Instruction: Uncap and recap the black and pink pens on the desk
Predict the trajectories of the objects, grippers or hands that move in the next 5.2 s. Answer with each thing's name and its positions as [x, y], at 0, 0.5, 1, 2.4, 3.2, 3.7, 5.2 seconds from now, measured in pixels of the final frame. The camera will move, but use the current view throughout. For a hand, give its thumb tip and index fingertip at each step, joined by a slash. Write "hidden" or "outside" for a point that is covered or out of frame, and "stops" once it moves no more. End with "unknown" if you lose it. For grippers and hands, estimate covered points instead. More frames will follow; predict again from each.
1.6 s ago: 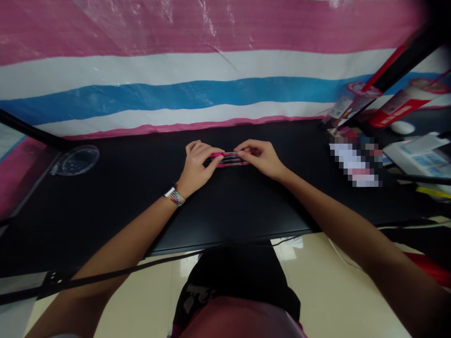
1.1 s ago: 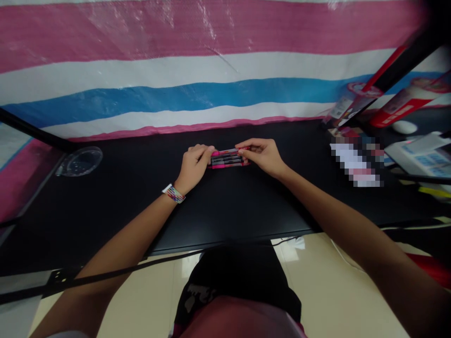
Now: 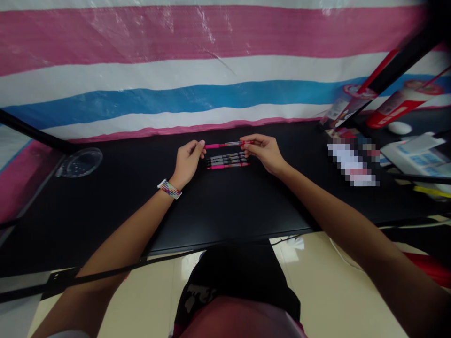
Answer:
left hand: [204, 140]/[204, 155] [205, 144]/[206, 142] [208, 145]/[208, 157] [211, 148]/[213, 147] [215, 149]/[215, 148] stops
right hand: [242, 146]/[240, 141] [250, 141]/[249, 137] [241, 149]/[239, 143] [249, 137]/[235, 138] [251, 139]/[237, 140] [253, 139]/[237, 140] [255, 136]/[241, 140]

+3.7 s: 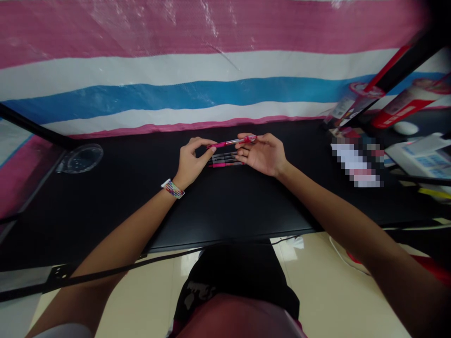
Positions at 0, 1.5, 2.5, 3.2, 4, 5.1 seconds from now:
pink pen: [231, 142] [233, 143] [228, 148] stops
pink pen: [230, 164] [230, 164] [230, 164] [230, 164] [229, 168] [231, 147]
right hand: [255, 137]/[240, 138] [258, 134]/[244, 138] [243, 147]/[237, 149] [246, 149]/[239, 150] [233, 169]/[229, 171] [241, 150]/[242, 144]

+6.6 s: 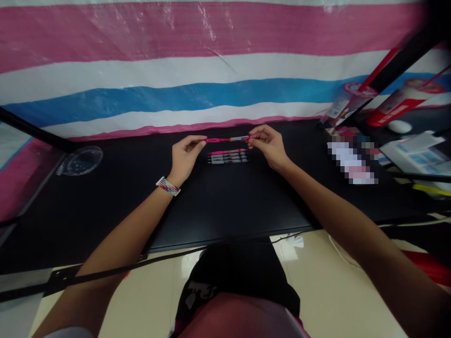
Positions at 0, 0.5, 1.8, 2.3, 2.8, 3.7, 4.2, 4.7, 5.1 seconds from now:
left hand: [206, 142]/[206, 139] [203, 141]/[201, 137] [212, 144]/[212, 136] [215, 150]/[213, 145] [212, 146]/[212, 143] [213, 144]/[212, 142] [218, 146]/[214, 142] stops
right hand: [248, 142]/[252, 135] [253, 137]/[256, 131] [241, 145]/[241, 140] [242, 144]/[241, 139] [241, 144]/[241, 139] [253, 134]/[235, 135] [252, 133]/[238, 129] stops

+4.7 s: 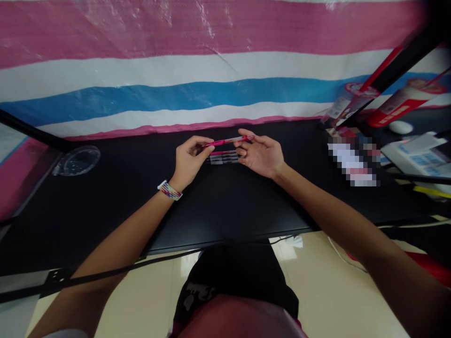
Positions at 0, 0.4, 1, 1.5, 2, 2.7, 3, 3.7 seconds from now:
pink pen: [229, 141] [229, 140] [228, 141] [228, 141] [226, 143] [226, 149] stops
left hand: [216, 146]/[213, 142] [216, 146]/[212, 142] [215, 146]/[212, 143] [214, 145]/[212, 142] [210, 145]/[211, 142] [206, 149]/[211, 149] [204, 146]/[209, 145] [208, 143]/[214, 139]
right hand: [253, 135]/[236, 131] [254, 133]/[237, 132] [251, 134]/[238, 135] [251, 133]/[235, 134] [243, 142]/[237, 140] [246, 148]/[235, 149] [245, 143]/[237, 133] [243, 139]/[238, 132]

